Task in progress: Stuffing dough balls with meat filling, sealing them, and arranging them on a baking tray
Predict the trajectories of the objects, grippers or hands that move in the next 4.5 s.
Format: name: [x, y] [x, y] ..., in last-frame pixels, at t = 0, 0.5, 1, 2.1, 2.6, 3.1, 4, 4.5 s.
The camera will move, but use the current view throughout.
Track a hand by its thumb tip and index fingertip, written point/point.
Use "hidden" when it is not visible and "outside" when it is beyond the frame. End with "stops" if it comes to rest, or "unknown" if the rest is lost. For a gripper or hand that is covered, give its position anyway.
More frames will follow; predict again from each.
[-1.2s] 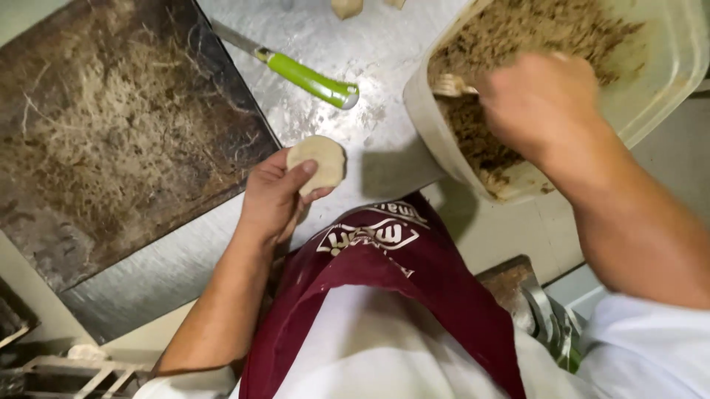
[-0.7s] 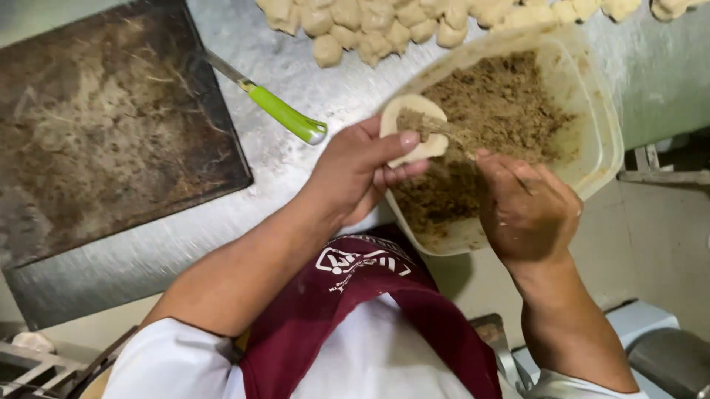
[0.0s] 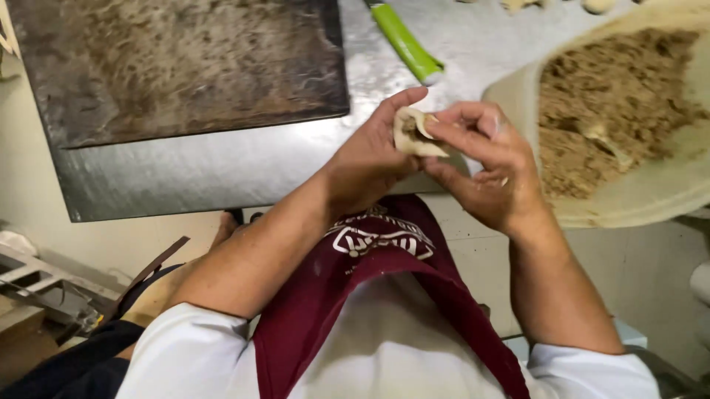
round dough piece: [416, 133] [406, 150] [404, 142] outside hidden hidden hidden hidden
metal fork: [607, 142] [607, 142] [607, 142] [607, 142] [607, 142] [607, 142] [606, 123] [606, 111]
round dough piece: hidden hidden hidden hidden hidden [379, 137] [395, 162] [405, 156]
left hand: [420, 167]/[432, 97] [402, 139]/[393, 136] [396, 140]/[395, 96] outside unknown
right hand: [432, 158]/[435, 125] [408, 149]/[404, 132] [417, 137]/[404, 112] outside outside [383, 163]/[375, 144] [600, 140]/[599, 133] [638, 146]/[643, 171]

